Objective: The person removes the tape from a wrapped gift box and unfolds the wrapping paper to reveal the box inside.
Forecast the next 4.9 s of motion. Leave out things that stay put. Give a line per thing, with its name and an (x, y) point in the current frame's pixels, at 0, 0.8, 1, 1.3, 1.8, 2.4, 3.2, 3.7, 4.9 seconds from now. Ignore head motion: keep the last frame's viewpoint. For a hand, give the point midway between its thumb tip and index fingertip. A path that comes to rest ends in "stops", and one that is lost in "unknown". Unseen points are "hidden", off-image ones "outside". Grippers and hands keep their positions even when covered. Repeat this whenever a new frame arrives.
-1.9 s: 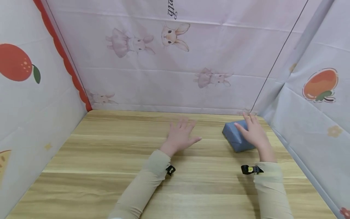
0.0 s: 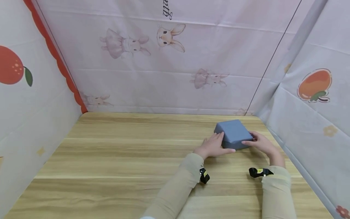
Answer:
gift box wrapped in blue paper: (234, 134) (224, 133) (219, 133) (214, 133) (208, 134) (198, 136) (184, 141) (180, 142) (182, 137)
left hand: (226, 140) (215, 138) (211, 136) (205, 136) (197, 135) (185, 137) (170, 142) (166, 144) (170, 138)
right hand: (241, 136) (230, 134) (225, 134) (220, 134) (215, 135) (205, 138) (193, 144) (190, 143) (193, 137)

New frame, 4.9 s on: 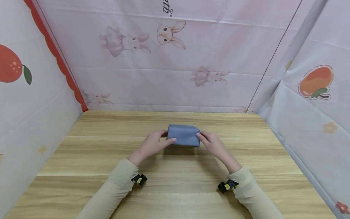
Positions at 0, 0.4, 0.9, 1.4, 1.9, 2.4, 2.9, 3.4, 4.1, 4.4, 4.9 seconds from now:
left hand: (171, 136) (171, 137) (169, 132) (168, 130) (171, 135) (172, 139) (170, 139) (170, 140) stops
right hand: (194, 135) (197, 131) (195, 130) (196, 130) (198, 129) (197, 131) (193, 134) (192, 138) (191, 140) (192, 141) (196, 138)

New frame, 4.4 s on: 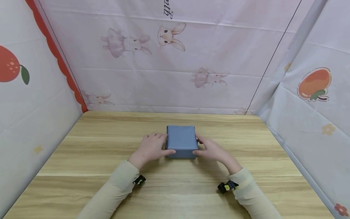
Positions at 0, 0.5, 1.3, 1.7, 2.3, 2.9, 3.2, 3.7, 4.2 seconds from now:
right hand: (192, 141) (195, 139) (184, 134) (180, 130) (179, 126) stops

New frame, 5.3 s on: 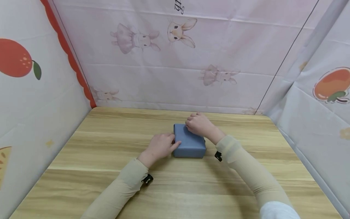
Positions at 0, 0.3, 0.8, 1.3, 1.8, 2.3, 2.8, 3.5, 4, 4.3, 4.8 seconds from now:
right hand: (185, 125) (185, 125) (186, 123) (185, 121) (188, 120) (192, 121) (197, 127) (199, 136) (200, 136) (200, 136) (204, 136)

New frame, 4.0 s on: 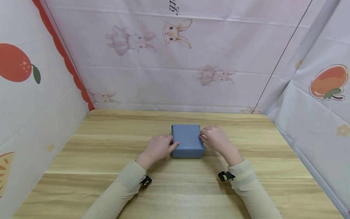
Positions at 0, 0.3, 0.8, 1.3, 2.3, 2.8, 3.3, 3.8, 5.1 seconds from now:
left hand: (172, 145) (172, 145) (172, 145) (172, 145) (172, 145) (172, 145) (172, 144) (173, 145) (169, 136)
right hand: (197, 137) (198, 137) (202, 137) (204, 137) (206, 137) (205, 132) (199, 135) stops

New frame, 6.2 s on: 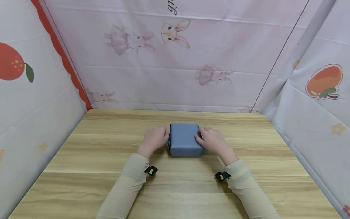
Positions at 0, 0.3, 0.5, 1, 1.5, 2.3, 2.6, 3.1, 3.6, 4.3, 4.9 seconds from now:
left hand: (163, 136) (162, 137) (161, 137) (156, 138) (155, 136) (164, 126) (170, 124) (172, 125) (173, 125) (174, 126) (175, 132)
right hand: (196, 136) (196, 136) (196, 136) (195, 136) (195, 136) (195, 135) (196, 130) (196, 126) (195, 126) (193, 127) (198, 130)

